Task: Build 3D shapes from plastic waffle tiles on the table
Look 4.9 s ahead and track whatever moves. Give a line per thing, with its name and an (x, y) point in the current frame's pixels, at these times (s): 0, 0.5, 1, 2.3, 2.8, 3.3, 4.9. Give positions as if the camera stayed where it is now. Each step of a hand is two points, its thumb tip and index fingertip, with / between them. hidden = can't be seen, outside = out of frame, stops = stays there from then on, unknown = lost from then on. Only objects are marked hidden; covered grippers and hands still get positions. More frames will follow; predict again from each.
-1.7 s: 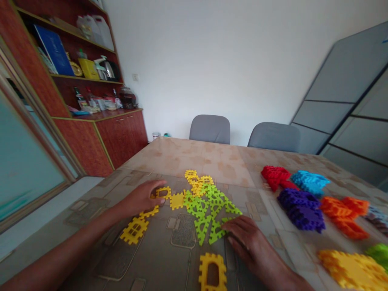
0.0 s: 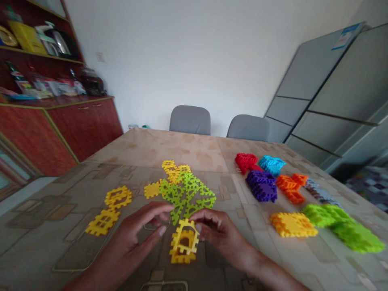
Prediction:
yellow arch tile stack: (184, 251) (184, 251) (184, 251) (182, 247) (189, 249) (240, 258) (297, 250)
yellow arch tile: (185, 237) (183, 244) (184, 244) (182, 243) (188, 244) (240, 253) (298, 246)
left hand: (163, 225)/(174, 208) (170, 264)/(183, 226) (169, 280)/(184, 225) unknown
right hand: (194, 227)/(189, 227) (192, 233)/(185, 235) (186, 284)/(182, 226) (182, 244)/(185, 234) (189, 259)/(188, 234) (244, 284)/(231, 239) (294, 250)/(311, 226)

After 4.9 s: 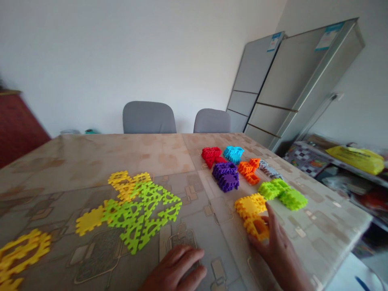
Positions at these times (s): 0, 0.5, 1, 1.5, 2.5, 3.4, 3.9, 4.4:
green triangle tile: (150, 231) (150, 231) (150, 231) (149, 244) (109, 278) (138, 250) (148, 265) (146, 265)
green triangle tile: (170, 213) (170, 213) (170, 220) (177, 233) (122, 290) stops
green triangle tile: (170, 198) (170, 198) (170, 198) (170, 198) (170, 198) (171, 198) (173, 206) (173, 204)
right hand: (255, 229)/(266, 203) (216, 235)/(206, 213) (178, 229)/(167, 220) (185, 243)/(171, 227) (174, 261)/(165, 233) (177, 209)/(169, 196) (169, 215)/(174, 209) (167, 212)/(174, 201)

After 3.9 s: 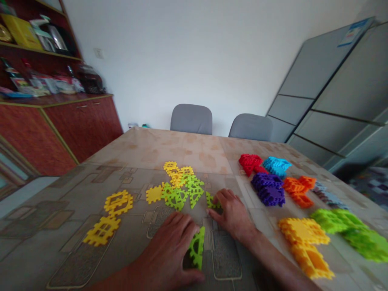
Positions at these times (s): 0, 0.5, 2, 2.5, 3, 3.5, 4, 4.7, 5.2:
green triangle tile: (196, 246) (196, 245) (196, 257) (196, 257) (196, 257) (198, 255) (193, 253) (196, 251) (196, 251)
green triangle tile: (212, 202) (212, 201) (194, 247) (194, 242) (194, 247) (197, 248) (193, 248) (195, 246) (195, 246)
green triangle tile: (170, 193) (170, 193) (170, 193) (170, 193) (170, 193) (170, 193) (169, 191) (168, 202) (176, 211)
left hand: (199, 284)/(201, 238) (200, 278)/(200, 235) (173, 210)/(179, 212) (177, 218)/(180, 222) (184, 252)/(178, 250) (195, 281)/(192, 275) (172, 209)/(175, 209) (157, 209)/(178, 195) (170, 220)/(185, 193)
right hand: (210, 210)/(214, 205) (208, 206)/(213, 198) (213, 255)/(189, 250) (199, 256)/(196, 237) (210, 267)/(200, 252) (201, 240)/(201, 241) (200, 271)/(185, 236) (210, 224)/(201, 216) (210, 225)/(203, 220)

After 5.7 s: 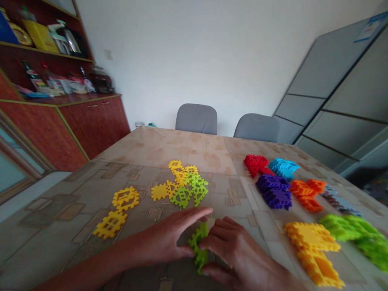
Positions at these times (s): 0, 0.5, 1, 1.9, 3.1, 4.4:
green triangle tile: (199, 252) (198, 251) (197, 250) (200, 247) (198, 252) (248, 231)
green triangle tile: (199, 255) (198, 254) (197, 253) (199, 251) (198, 255) (247, 233)
green triangle tile: (199, 248) (197, 249) (197, 247) (200, 245) (198, 250) (249, 229)
green triangle tile: (199, 238) (197, 246) (197, 245) (200, 242) (198, 247) (251, 228)
left hand: (193, 255)/(212, 210) (178, 217)/(185, 212) (175, 248)/(186, 232) (181, 245)/(191, 234) (182, 228)/(192, 222) (183, 227)/(191, 226)
right hand: (200, 275)/(199, 257) (209, 285)/(189, 233) (204, 255)/(192, 238) (208, 262)/(202, 218) outside/(192, 232) (255, 256)/(240, 220)

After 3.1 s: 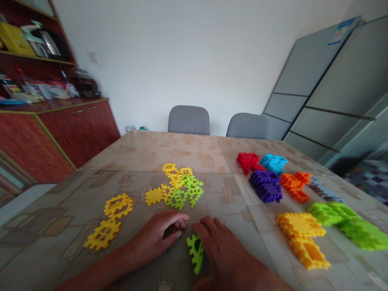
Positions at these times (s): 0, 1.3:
green triangle tile: (196, 252) (242, 225)
green triangle tile: (196, 255) (241, 228)
green triangle tile: (196, 250) (243, 224)
green triangle tile: (196, 247) (245, 223)
right hand: outside/(189, 233) (250, 248)/(234, 216)

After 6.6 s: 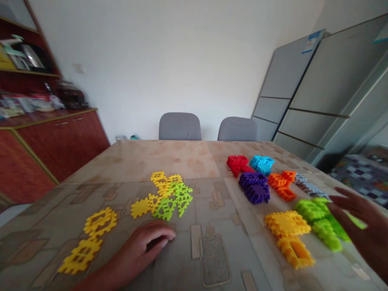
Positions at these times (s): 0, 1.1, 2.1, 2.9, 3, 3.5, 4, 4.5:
yellow cutout tile: (101, 221) (101, 221) (101, 221) (101, 221) (101, 221) (101, 221) (109, 235) (134, 238)
green triangle tile: (164, 209) (154, 245) (149, 256) (143, 255) (143, 255) (143, 255) (135, 250) hidden
green triangle tile: (184, 202) (183, 231) (186, 247) (188, 250) (186, 252) (194, 228) (200, 214) (200, 214)
green triangle tile: (180, 191) (174, 212) (174, 224) (179, 220) (179, 221) (168, 206) (175, 201) (175, 201)
left hand: (166, 236)/(174, 240) (155, 218)/(166, 211) (160, 227)/(171, 209) (156, 221)/(170, 208) (154, 217)/(167, 204) (112, 213)/(122, 200) (104, 229)/(118, 213) (133, 230)/(142, 221)
right hand: (318, 208)/(313, 195) (184, 223)/(175, 208) (190, 231)/(185, 228) (190, 223)/(188, 212) (181, 236)/(178, 210) (176, 220)/(172, 205) (132, 285)/(125, 268) (161, 247)/(157, 242)

